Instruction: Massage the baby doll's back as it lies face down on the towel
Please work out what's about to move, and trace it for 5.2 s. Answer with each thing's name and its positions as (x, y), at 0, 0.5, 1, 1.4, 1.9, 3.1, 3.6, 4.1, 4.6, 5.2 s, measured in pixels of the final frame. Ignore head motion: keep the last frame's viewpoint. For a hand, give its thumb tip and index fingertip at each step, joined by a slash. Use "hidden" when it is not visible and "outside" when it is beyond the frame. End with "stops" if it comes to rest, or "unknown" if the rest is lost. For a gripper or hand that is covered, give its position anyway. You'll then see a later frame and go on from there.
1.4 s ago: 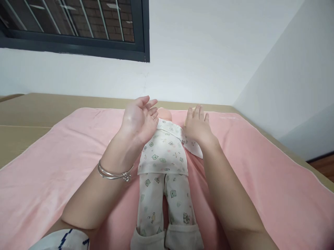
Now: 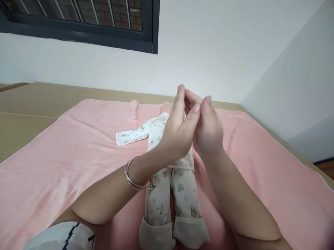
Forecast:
left hand: (189, 103)/(187, 91) (167, 119)/(162, 120) unknown
right hand: (199, 95)/(180, 87) (171, 122)/(169, 116) (166, 131)/(163, 120) (167, 130)/(169, 120) (170, 123)/(175, 126) (171, 124)/(174, 127) (171, 128)/(172, 129) (171, 123)/(175, 124) (171, 123)/(176, 122) (169, 120)/(176, 120)

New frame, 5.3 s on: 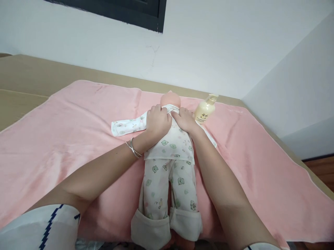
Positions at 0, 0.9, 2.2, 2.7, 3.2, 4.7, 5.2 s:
left hand: (166, 113)/(164, 113) (169, 117)/(171, 117) (168, 115)/(168, 115) (168, 118)/(168, 123) (167, 115)/(166, 119) (169, 116)/(168, 117) (167, 114)/(168, 116)
right hand: (172, 110)/(177, 111) (173, 113)/(175, 110) (171, 122)/(171, 119) (174, 115)/(174, 115) (173, 118)/(173, 121) (173, 114)/(174, 111) (174, 120)/(174, 124)

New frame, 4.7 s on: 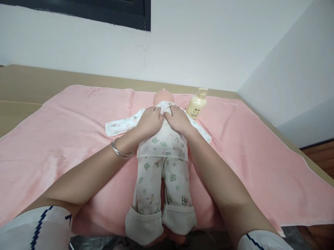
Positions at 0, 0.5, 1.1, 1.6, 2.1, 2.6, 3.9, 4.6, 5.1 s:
left hand: (161, 113)/(161, 114) (160, 112)/(161, 114) (160, 111)/(159, 111) (159, 110)/(159, 115) (160, 114)/(159, 120) (159, 110)/(158, 113) (160, 112)/(160, 112) (159, 112)/(157, 107) (160, 113)/(159, 114)
right hand: (165, 111)/(167, 109) (166, 117)/(166, 121) (165, 112)/(167, 107) (165, 115)/(167, 117) (165, 111)/(168, 108) (165, 112)/(165, 114) (165, 112)/(166, 112) (167, 112)/(165, 112) (166, 111)/(167, 105)

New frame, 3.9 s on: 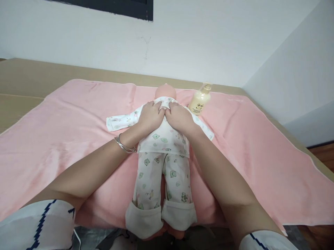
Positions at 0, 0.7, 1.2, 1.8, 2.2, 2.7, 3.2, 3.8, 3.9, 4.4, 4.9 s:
right hand: (167, 108)/(168, 107) (169, 108)/(167, 107) (169, 107)/(169, 100) (168, 109)/(167, 112) (168, 106)/(170, 108) (168, 107)/(169, 102) (168, 107)/(170, 100) (168, 109)/(166, 108) (168, 111)/(166, 112) (168, 106)/(169, 105) (169, 108)/(168, 111)

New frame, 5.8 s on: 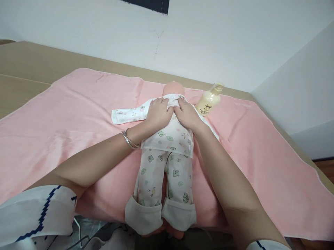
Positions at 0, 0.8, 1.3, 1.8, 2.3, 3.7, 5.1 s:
left hand: (170, 105)/(169, 104) (167, 103)/(168, 100) (166, 101)/(169, 101) (165, 105)/(169, 103) (191, 92)/(196, 93) (176, 59)/(188, 64) outside
right hand: (175, 105)/(174, 102) (182, 99)/(180, 87) (175, 104)/(173, 95) unknown

